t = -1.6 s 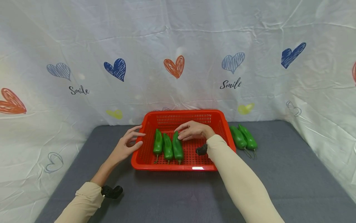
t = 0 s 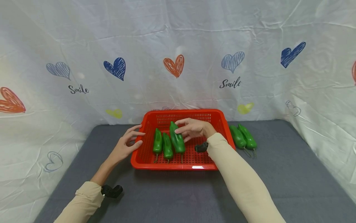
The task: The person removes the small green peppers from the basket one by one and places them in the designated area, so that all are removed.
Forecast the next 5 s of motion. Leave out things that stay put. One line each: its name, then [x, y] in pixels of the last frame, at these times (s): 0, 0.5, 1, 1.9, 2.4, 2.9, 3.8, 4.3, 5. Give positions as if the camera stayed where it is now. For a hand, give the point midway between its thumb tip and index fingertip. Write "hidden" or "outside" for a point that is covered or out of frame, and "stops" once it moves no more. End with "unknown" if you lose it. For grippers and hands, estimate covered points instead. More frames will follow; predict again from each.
small green pepper: [177, 139] [176, 127] [180, 122] [200, 123] [213, 122] [226, 122] [245, 125] [256, 127] [260, 129]
right hand: [172, 130] [172, 117] [177, 112] [198, 112] [212, 111] [226, 111] [245, 114] [256, 118] [259, 120]

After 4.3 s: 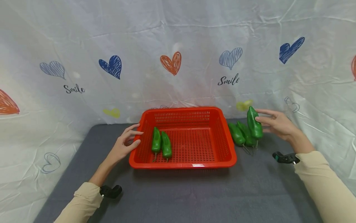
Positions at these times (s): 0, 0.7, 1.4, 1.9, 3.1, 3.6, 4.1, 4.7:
small green pepper: [255, 125] [259, 126] [260, 131] [256, 131] [256, 134] stops
right hand: [255, 115] [258, 117] [260, 122] [255, 123] [258, 124] [255, 120] [244, 117] [231, 112]

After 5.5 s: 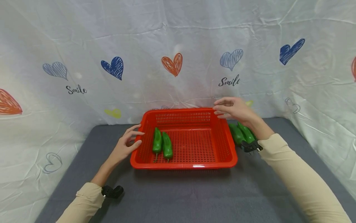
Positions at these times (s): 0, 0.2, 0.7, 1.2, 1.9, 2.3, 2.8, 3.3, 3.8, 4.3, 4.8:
right hand: [214, 107] [208, 106] [196, 106] [184, 107] [173, 115] [173, 118] [171, 121] [168, 129] [165, 133] [161, 136] [163, 136]

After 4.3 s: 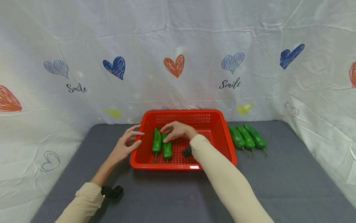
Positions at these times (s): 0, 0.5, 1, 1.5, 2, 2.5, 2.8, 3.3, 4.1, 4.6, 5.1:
small green pepper: [167, 147] [167, 147] [168, 146] [170, 142] [173, 138] [172, 136] [173, 135] [175, 132] [188, 126] [200, 125] [210, 125]
right hand: [161, 137] [162, 136] [163, 134] [166, 129] [168, 124] [168, 123] [169, 121] [172, 117] [185, 111] [197, 110] [208, 111]

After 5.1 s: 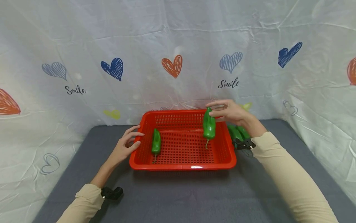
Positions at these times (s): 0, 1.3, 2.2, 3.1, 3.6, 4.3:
small green pepper: [209, 125] [238, 129] [262, 133] [273, 133] [269, 134] [266, 135]
right hand: [206, 111] [236, 113] [260, 120] [271, 122] [266, 122] [264, 124]

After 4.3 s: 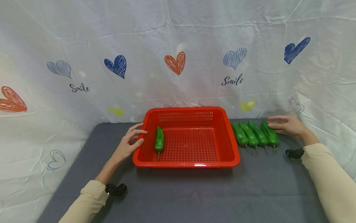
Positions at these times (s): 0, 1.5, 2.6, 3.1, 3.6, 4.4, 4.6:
right hand: [268, 122] [254, 108] [215, 100] [199, 98] [184, 103] [174, 113] [172, 114]

